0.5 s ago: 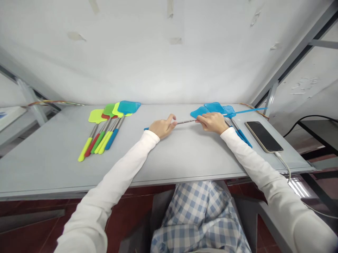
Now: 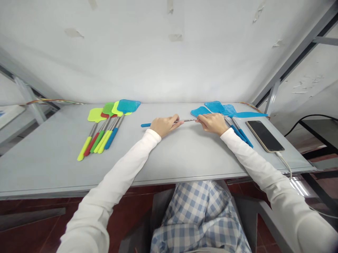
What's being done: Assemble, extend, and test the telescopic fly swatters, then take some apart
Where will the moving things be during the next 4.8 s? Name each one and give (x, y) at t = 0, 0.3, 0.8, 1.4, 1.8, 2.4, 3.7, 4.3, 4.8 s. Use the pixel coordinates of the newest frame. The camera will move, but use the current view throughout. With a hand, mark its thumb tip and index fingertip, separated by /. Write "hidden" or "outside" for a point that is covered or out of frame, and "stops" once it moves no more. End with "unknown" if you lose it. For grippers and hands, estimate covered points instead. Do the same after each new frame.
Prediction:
blue telescopic fly swatter: (201, 120) (198, 124) (193, 119) (194, 115) (197, 115) (201, 116) (185, 116) (182, 120) (183, 117)
left hand: (183, 123)/(176, 122) (187, 127)/(181, 126) (173, 121)/(164, 125) (170, 120)/(162, 123) (172, 121)/(164, 124) (173, 125)/(166, 126) (171, 119)/(165, 121) (165, 123)/(161, 124) (166, 121)/(163, 120)
right hand: (197, 120)/(200, 120) (193, 123)/(195, 124) (202, 115)/(207, 118) (211, 108)/(214, 116) (211, 107)/(214, 114) (213, 108)/(216, 117) (199, 118)/(198, 111) (199, 126)/(196, 113) (208, 107)/(211, 101)

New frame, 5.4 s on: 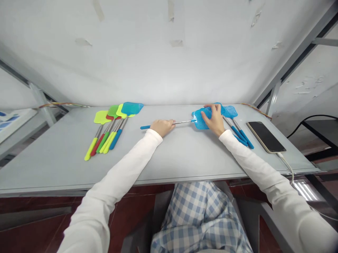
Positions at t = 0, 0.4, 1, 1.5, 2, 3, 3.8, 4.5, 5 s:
blue telescopic fly swatter: (185, 122) (185, 121) (182, 123) (184, 122) (183, 124) (186, 115) (201, 115) (200, 117) (200, 120)
left hand: (174, 125)/(171, 123) (174, 125)/(173, 123) (173, 126)/(171, 124) (176, 126)/(173, 123) (177, 127)/(175, 124) (168, 120)/(166, 120) stops
right hand: (203, 112)/(205, 107) (204, 110)/(206, 105) (202, 113)/(204, 108) (204, 112)/(207, 106) (198, 115)/(203, 117) (204, 113)/(203, 114) (205, 110)/(208, 114) (198, 114)/(203, 116) (196, 116)/(200, 118)

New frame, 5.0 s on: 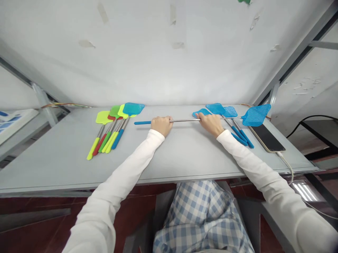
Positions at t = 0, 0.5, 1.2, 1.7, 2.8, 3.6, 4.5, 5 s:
blue telescopic fly swatter: (201, 120) (199, 118) (190, 120) (196, 119) (193, 120) (187, 121) (184, 118) (183, 120)
right hand: (197, 116)/(201, 119) (199, 113)/(203, 116) (202, 116)/(204, 118) (203, 116)/(205, 118) (200, 114)/(205, 116) (187, 123)/(189, 118) (206, 108)/(212, 102) (202, 109)/(208, 106)

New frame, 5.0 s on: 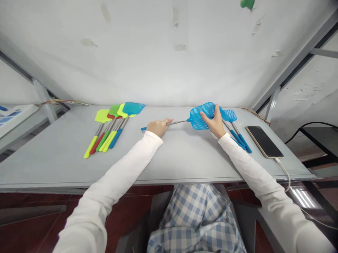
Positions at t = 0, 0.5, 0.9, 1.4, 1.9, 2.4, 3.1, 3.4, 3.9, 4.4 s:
blue telescopic fly swatter: (182, 122) (181, 124) (182, 120) (163, 94) (175, 116) (183, 118) (201, 123) (206, 123) (211, 128) (215, 123)
blue telescopic fly swatter: (217, 129) (217, 129) (217, 129) (217, 129) (219, 126) (224, 123) stops
left hand: (170, 122)/(166, 124) (172, 123)/(168, 124) (178, 123)/(170, 123) (156, 102)/(165, 109) (180, 124)/(181, 124) (182, 125)/(186, 125) (207, 128)/(203, 122) (211, 127)/(207, 121) (182, 123)/(185, 121) (135, 123)/(129, 119)
right hand: (201, 112)/(207, 108) (195, 116)/(203, 110) (201, 111)/(206, 108) (209, 124)/(210, 120) (214, 124)/(213, 118) (221, 117)/(222, 114) (220, 127)/(219, 129) (210, 137)/(211, 141) (211, 136)/(214, 142) (222, 133)/(229, 128)

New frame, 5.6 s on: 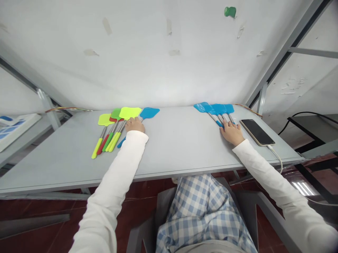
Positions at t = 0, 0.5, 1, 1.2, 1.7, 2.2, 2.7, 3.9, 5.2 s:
blue telescopic fly swatter: (211, 117) (212, 118) (216, 123) stops
blue telescopic fly swatter: (138, 124) (139, 124) (175, 119) (183, 124) (188, 119) (188, 119) (186, 116) (185, 114) (191, 117)
left hand: (140, 124)/(138, 120) (139, 124)/(136, 121) (172, 123)/(173, 120) (181, 126)/(182, 123) (188, 122)/(187, 120) (187, 123)/(187, 120) (179, 119)/(179, 118) (175, 120)/(173, 121) (177, 121)/(174, 123)
right hand: (222, 127)/(224, 120) (216, 129)/(217, 121) (202, 131)/(199, 119) (190, 126)/(184, 123) (191, 120)/(189, 119) (191, 120)/(190, 120) (200, 115)/(197, 114) (206, 111)/(204, 110) (194, 118)/(196, 120)

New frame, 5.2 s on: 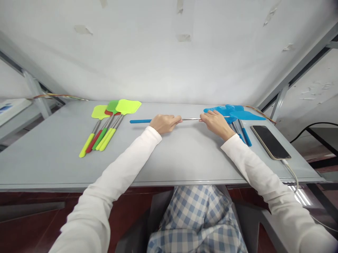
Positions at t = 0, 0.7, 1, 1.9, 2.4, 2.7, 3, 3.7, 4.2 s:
blue telescopic fly swatter: (196, 119) (195, 114) (193, 111) (196, 124) (181, 112) (181, 116) (185, 122) (184, 122) (187, 122)
left hand: (180, 121)/(175, 123) (170, 115)/(165, 119) (160, 111)/(155, 114) (183, 120)/(176, 124) (166, 112)/(160, 117) (165, 113)/(159, 117) (181, 120)/(174, 124) (181, 120)/(175, 124) (185, 125)/(182, 122)
right hand: (200, 120)/(202, 121) (211, 112)/(211, 115) (222, 108)/(221, 110) (192, 120)/(198, 124) (206, 112)/(207, 101) (213, 107)/(215, 101) (208, 108)/(206, 105) (206, 111)/(206, 105) (194, 123)/(193, 122)

